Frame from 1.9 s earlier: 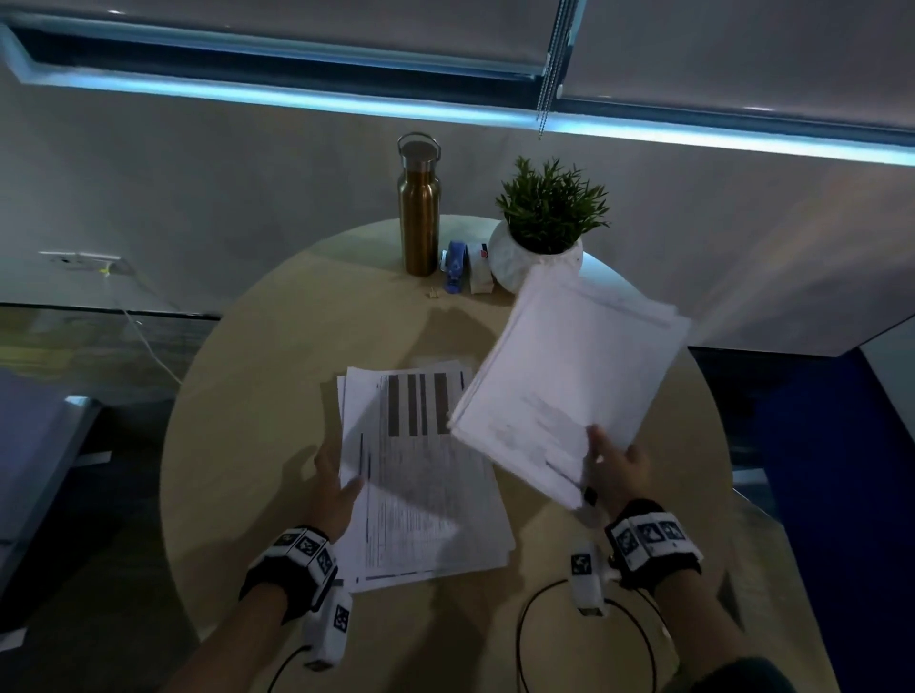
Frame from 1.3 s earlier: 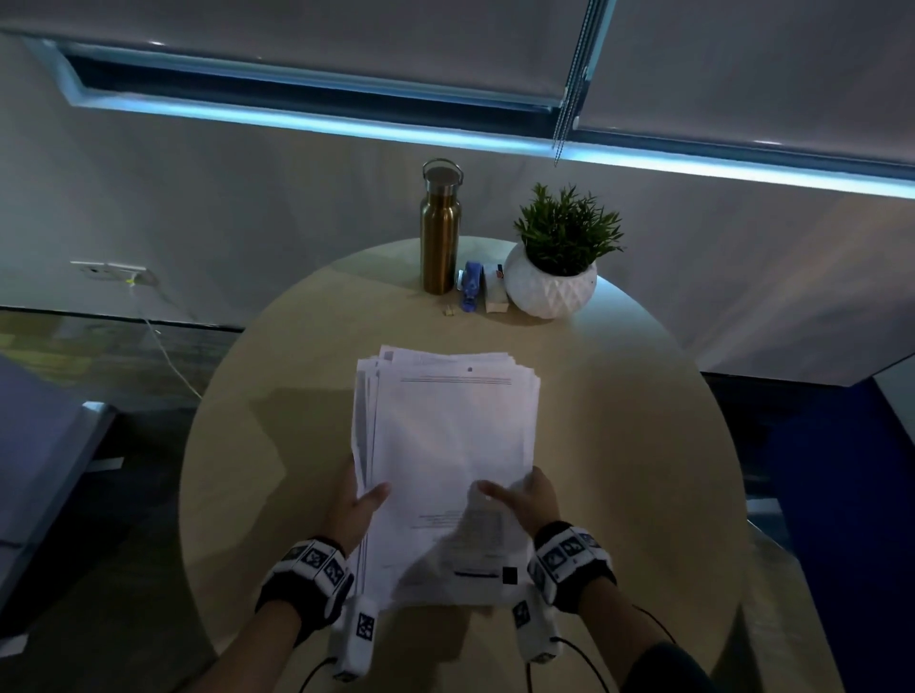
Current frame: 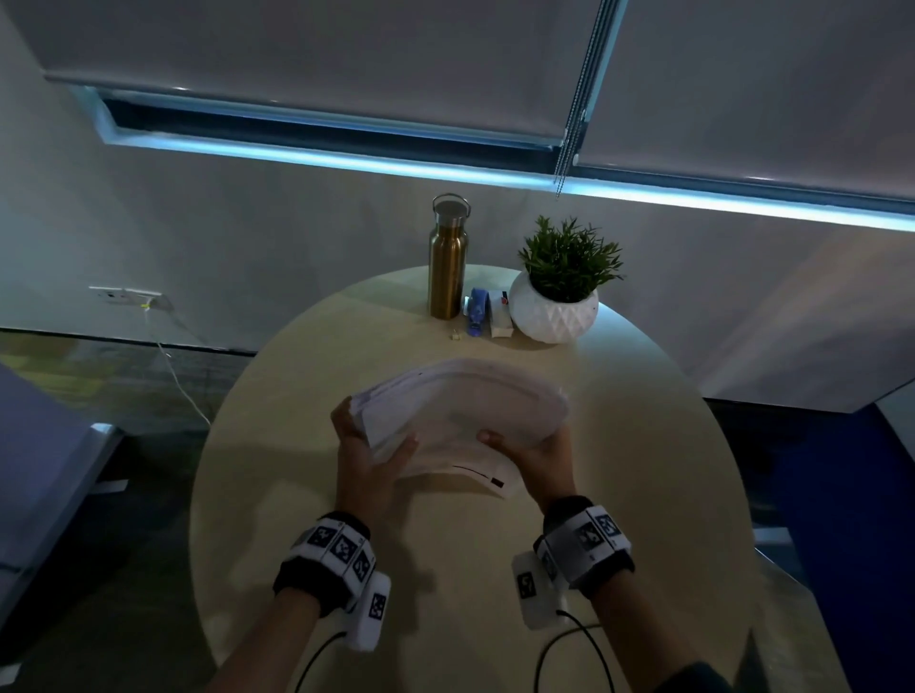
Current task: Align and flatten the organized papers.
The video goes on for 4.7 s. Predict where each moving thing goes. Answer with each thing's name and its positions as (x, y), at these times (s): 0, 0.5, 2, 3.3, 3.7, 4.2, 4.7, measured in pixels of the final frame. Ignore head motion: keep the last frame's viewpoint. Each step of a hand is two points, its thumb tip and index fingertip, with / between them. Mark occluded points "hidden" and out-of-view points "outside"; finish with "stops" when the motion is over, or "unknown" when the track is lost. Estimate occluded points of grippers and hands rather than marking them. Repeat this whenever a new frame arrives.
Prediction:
stack of printed papers with black logo: (457, 421) (452, 420) (462, 446) (476, 456) (472, 462) (469, 455) (467, 448)
left hand: (417, 433)/(369, 397) (385, 401)/(380, 389) (377, 471)/(376, 442) (355, 415)/(369, 428) (362, 414)/(367, 426) (393, 451)/(368, 412) (352, 418)/(368, 410)
right hand: (484, 435)/(510, 395) (495, 411)/(510, 385) (567, 473)/(572, 455) (597, 442)/(559, 440) (578, 444)/(551, 446) (530, 476)/(555, 442) (538, 449)/(542, 446)

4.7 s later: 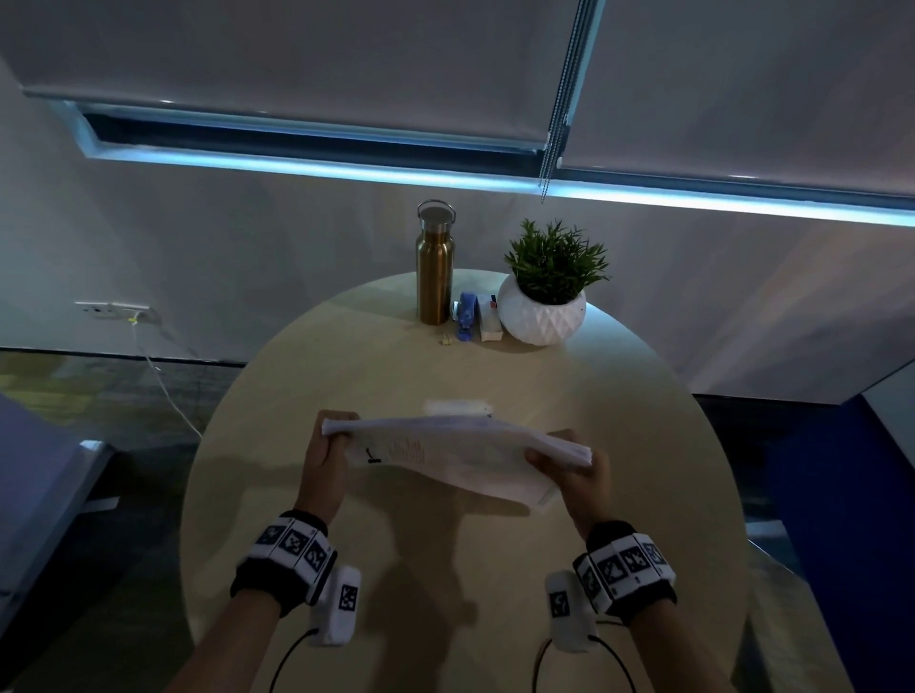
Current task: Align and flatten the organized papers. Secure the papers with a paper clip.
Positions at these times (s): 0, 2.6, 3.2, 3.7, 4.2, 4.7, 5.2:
stack of printed papers with black logo: (457, 454) (444, 501) (444, 501) (444, 501) (444, 501) (444, 501) (448, 532)
small paper clip: (445, 340) hidden hidden (454, 427) (455, 426) (464, 433) (461, 493)

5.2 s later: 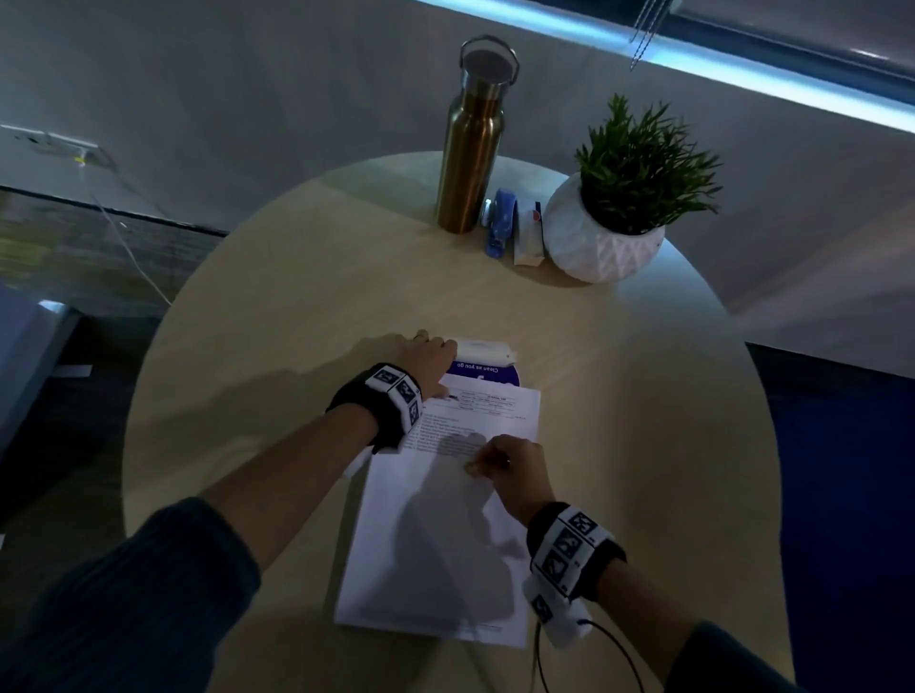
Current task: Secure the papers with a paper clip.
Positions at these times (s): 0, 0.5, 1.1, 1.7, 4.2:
small paper clip: (469, 467) (470, 465) (462, 483) outside hidden
left hand: (448, 391)/(445, 359) (450, 409)/(439, 367) (449, 401)/(447, 378) (443, 399)/(453, 362) (441, 383)/(451, 358)
right hand: (484, 469)/(477, 469) (485, 467)/(474, 467) (480, 481)/(467, 483) (414, 660)/(416, 656) (397, 637)/(384, 610)

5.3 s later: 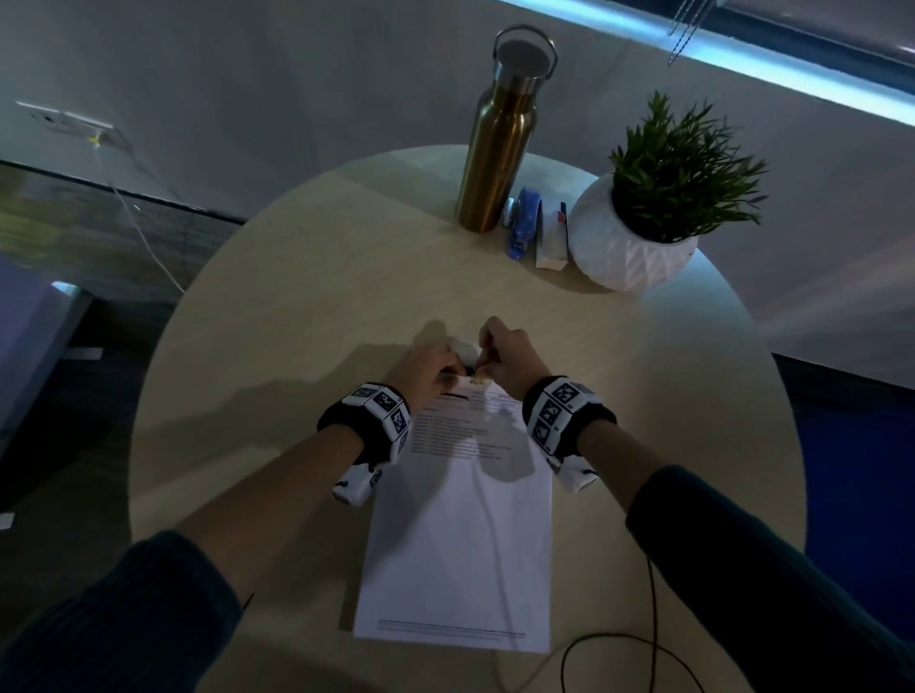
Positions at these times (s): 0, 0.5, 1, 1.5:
right hand: (487, 368)/(483, 348) (475, 401)/(482, 401) (478, 380)/(481, 365) (482, 384)/(485, 365)

